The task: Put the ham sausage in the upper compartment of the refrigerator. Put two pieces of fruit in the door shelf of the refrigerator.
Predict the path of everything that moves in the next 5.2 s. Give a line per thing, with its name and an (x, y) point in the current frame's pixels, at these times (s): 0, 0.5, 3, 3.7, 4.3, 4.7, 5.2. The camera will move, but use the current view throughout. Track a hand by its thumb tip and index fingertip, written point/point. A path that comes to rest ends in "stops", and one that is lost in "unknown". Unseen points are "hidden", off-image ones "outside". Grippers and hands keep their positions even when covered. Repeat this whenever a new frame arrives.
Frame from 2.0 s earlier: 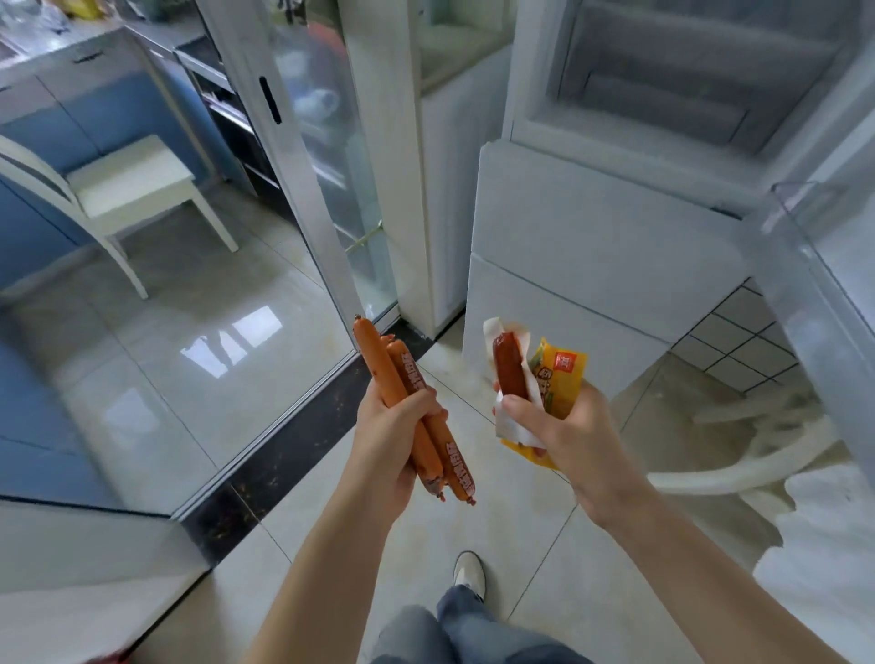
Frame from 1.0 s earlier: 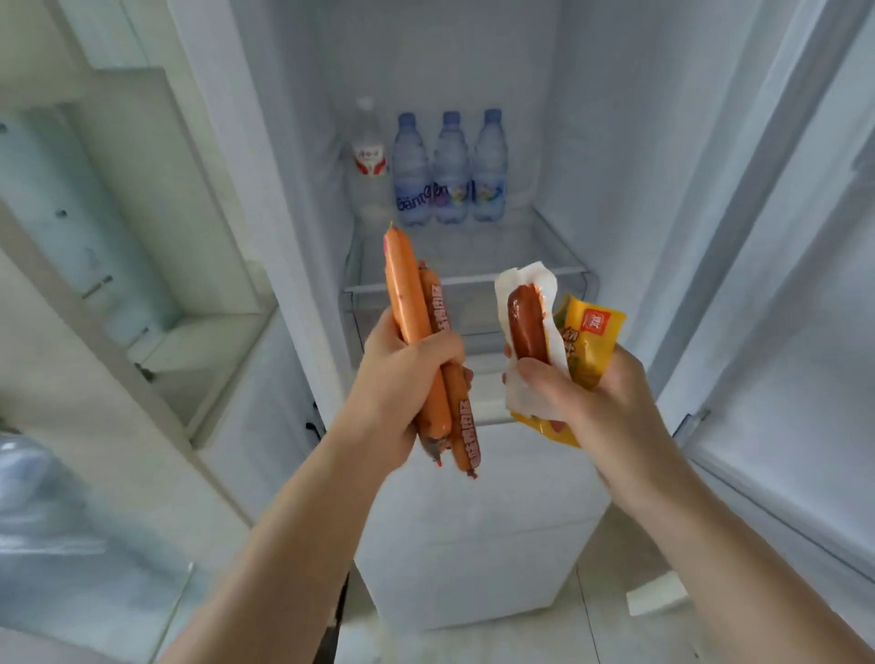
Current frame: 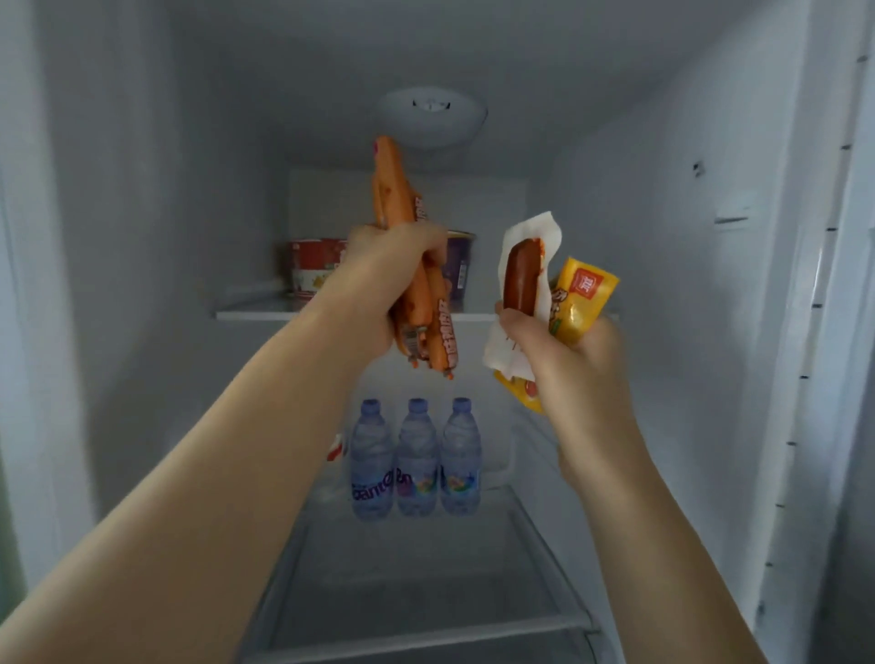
bunch of orange ham sausages: (414, 260) (383, 254) (399, 295) (403, 295) (408, 294) (408, 294) hidden
white and yellow sausage packets: (543, 304) (481, 201) (473, 276) (507, 294) (477, 297) (477, 297) hidden
left hand: (443, 257)/(435, 250) (408, 257)/(404, 265) (387, 301)/(386, 288) (403, 295)/(408, 288) (389, 270)/(399, 247) (355, 398)/(384, 378) unknown
right hand: (508, 314)/(515, 328) (467, 235)/(486, 231) (464, 299)/(495, 293) (474, 268)/(534, 271) (515, 233)/(524, 214) (490, 431)/(506, 375) unknown

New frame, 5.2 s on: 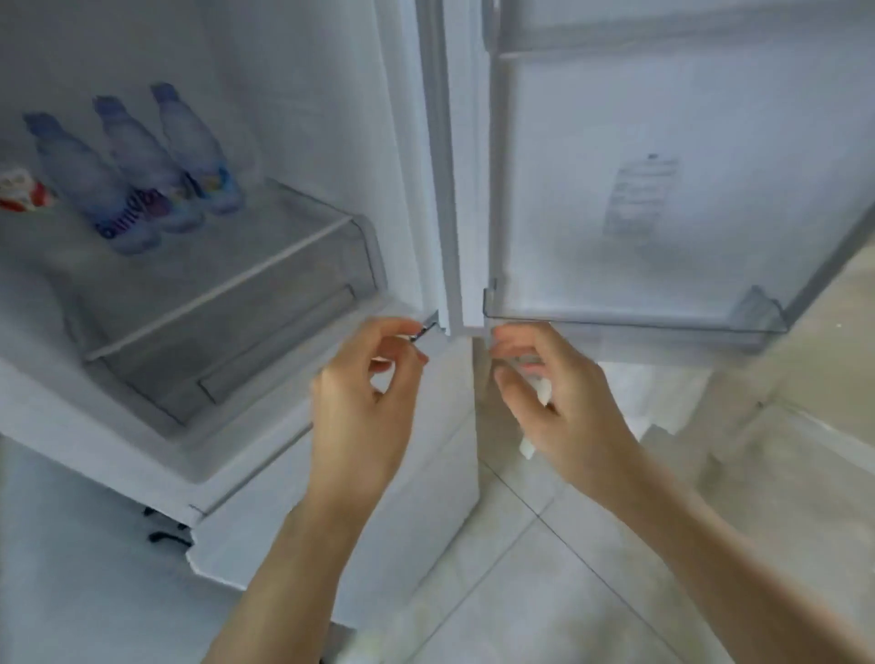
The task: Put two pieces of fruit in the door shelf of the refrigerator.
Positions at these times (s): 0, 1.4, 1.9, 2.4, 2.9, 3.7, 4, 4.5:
yellow plastic bag: hidden (706, 259) (706, 259) (706, 259) (706, 259) (701, 264) (698, 270) (693, 282)
left hand: (404, 353)/(427, 334) outside (873, 327)/outside (831, 240)/(836, 240) (763, 238)/(756, 240) (777, 253)/(775, 261) (757, 264)/(733, 258) (752, 274)/(722, 268)
right hand: (499, 372)/(490, 339) outside outside outside (786, 233)/(763, 234) (806, 246)/(788, 251) (762, 225)/(753, 230) (744, 228)/(731, 220)

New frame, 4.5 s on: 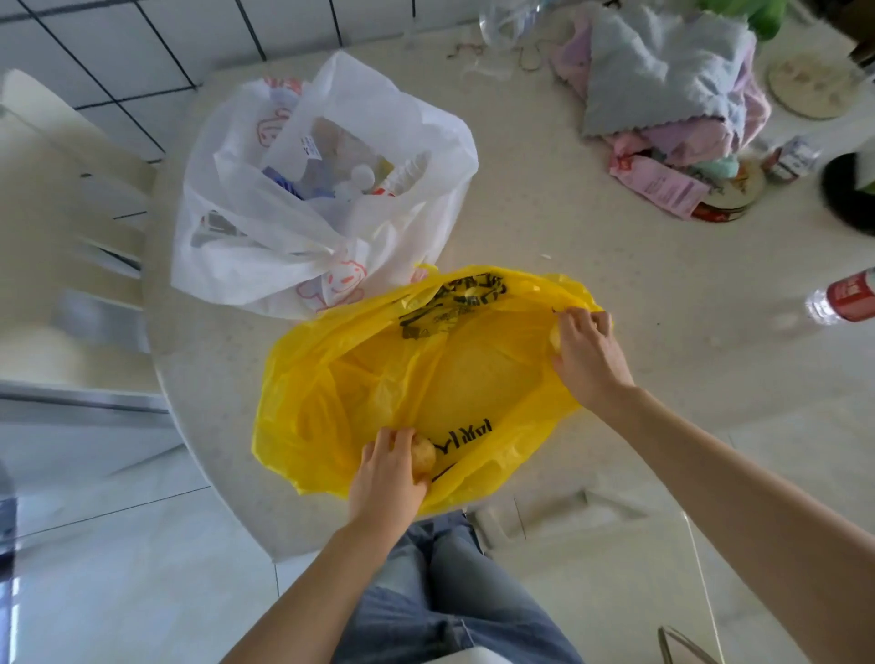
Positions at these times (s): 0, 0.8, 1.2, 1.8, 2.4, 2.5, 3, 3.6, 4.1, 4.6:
round yellow pear: (418, 455) (373, 410) (298, 483) outside outside outside hidden hidden outside outside
yellow pear with long stem: (561, 337) (486, 370) (399, 456) outside outside outside hidden hidden outside outside
left hand: (433, 467)/(414, 421) (399, 417)/(357, 391) (331, 489)/(263, 479) outside outside unknown
right hand: (563, 356)/(566, 323) (469, 396)/(481, 338) (389, 485)/(386, 407) outside outside outside unknown

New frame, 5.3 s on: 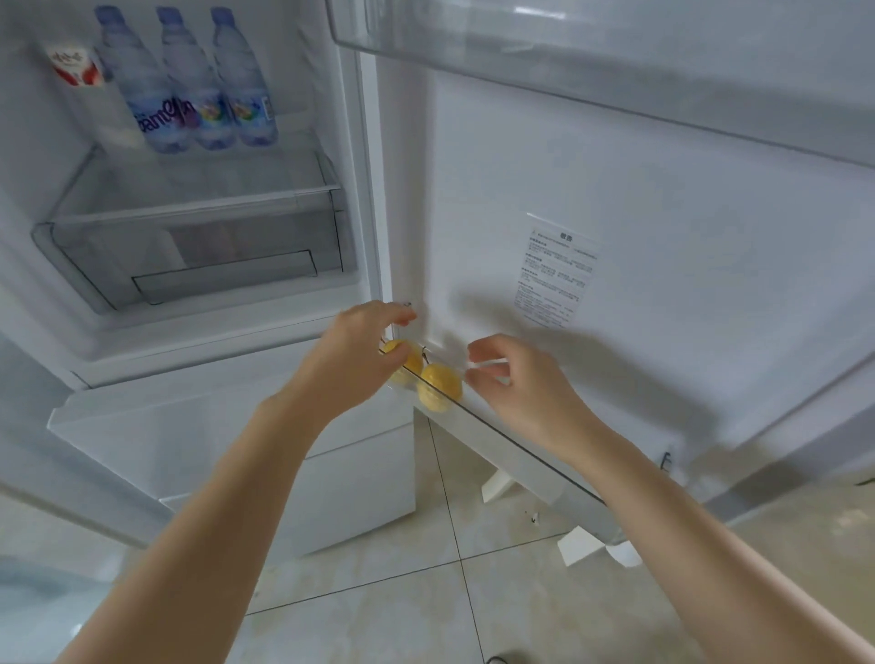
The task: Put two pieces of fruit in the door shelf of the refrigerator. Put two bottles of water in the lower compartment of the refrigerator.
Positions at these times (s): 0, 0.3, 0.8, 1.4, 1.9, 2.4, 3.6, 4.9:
white plastic bag: (663, 285) (663, 285) (663, 285) (663, 285) (663, 285) (663, 285) (675, 273) (668, 287)
left hand: (407, 340)/(416, 314) (451, 392)/(468, 372) (683, 614)/(728, 628) outside outside (813, 421)/(817, 420) (755, 279)/(740, 252) (639, 329)/(625, 302)
right hand: (462, 369)/(465, 347) (514, 423)/(505, 393) (746, 641)/(731, 582) outside outside outside/(874, 411) (754, 291)/(743, 279) (754, 281)/(744, 266)

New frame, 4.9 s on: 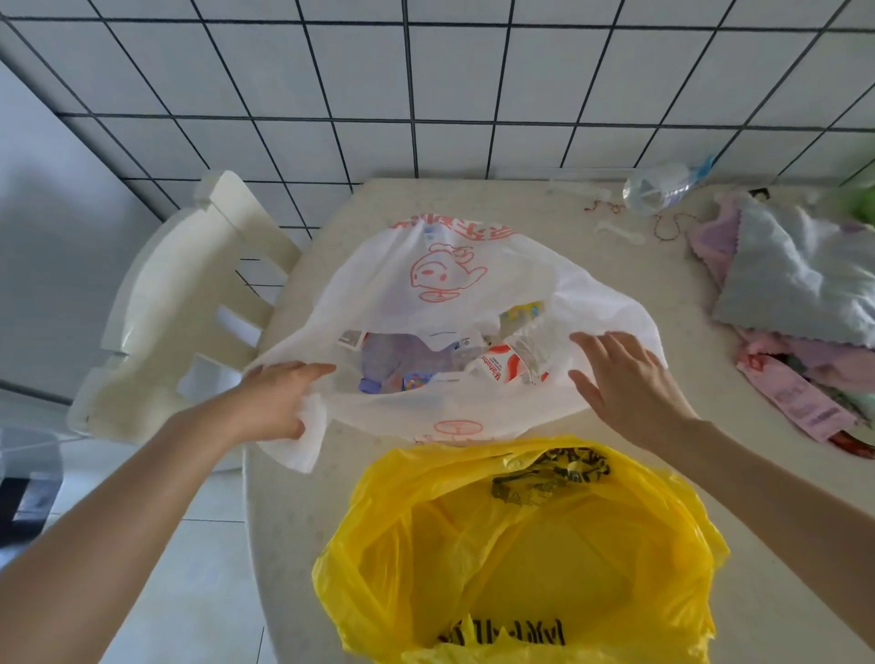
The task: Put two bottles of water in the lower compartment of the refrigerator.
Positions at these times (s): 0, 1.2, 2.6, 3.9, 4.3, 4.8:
white plastic bag: (458, 335) (447, 335) (455, 317) (459, 311) stops
water bottle with blue cap: hidden (442, 297) (442, 297) (444, 325) (431, 287) (340, 350)
water bottle with white cap and red label: (517, 360) (517, 360) (517, 360) (484, 371) (499, 303) (501, 422)
left hand: (297, 427)/(332, 361) (377, 318)/(357, 237) (442, 387)/(435, 386) (409, 316)/(455, 296) (434, 297)/(433, 249) (387, 372)/(307, 310)
right hand: (576, 376)/(581, 340) (517, 277)/(536, 253) (524, 370)/(528, 328) (503, 398)/(468, 362) (485, 346)/(493, 278) (469, 430)/(507, 299)

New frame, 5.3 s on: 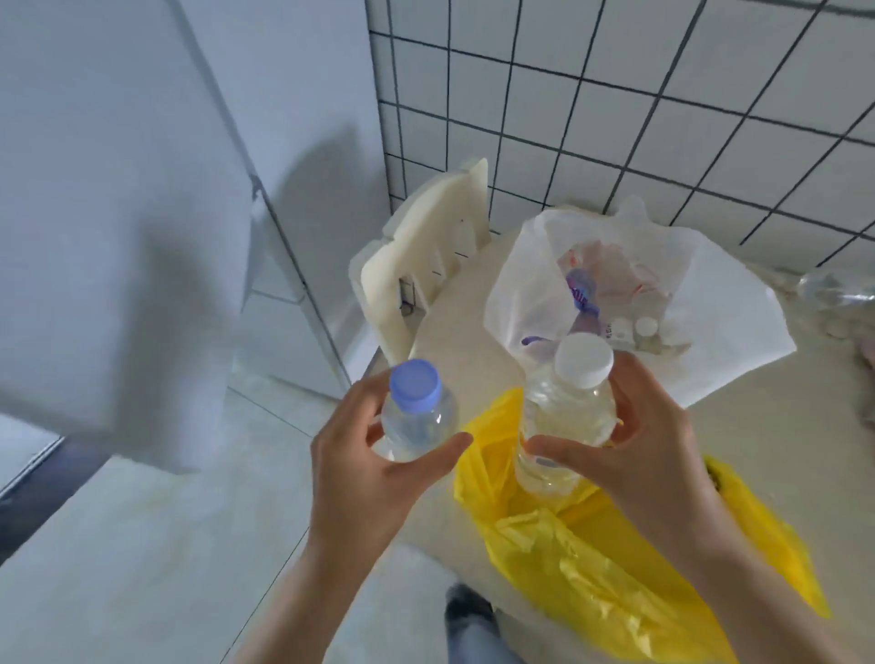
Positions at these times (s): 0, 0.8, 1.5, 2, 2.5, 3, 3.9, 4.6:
water bottle with blue cap: (418, 418) outside outside outside outside outside outside outside
water bottle with white cap and red label: (565, 418) outside outside outside outside outside outside outside
left hand: (470, 440)/(419, 377) outside outside outside outside outside outside outside
right hand: (525, 461)/(560, 353) outside outside outside outside outside outside outside

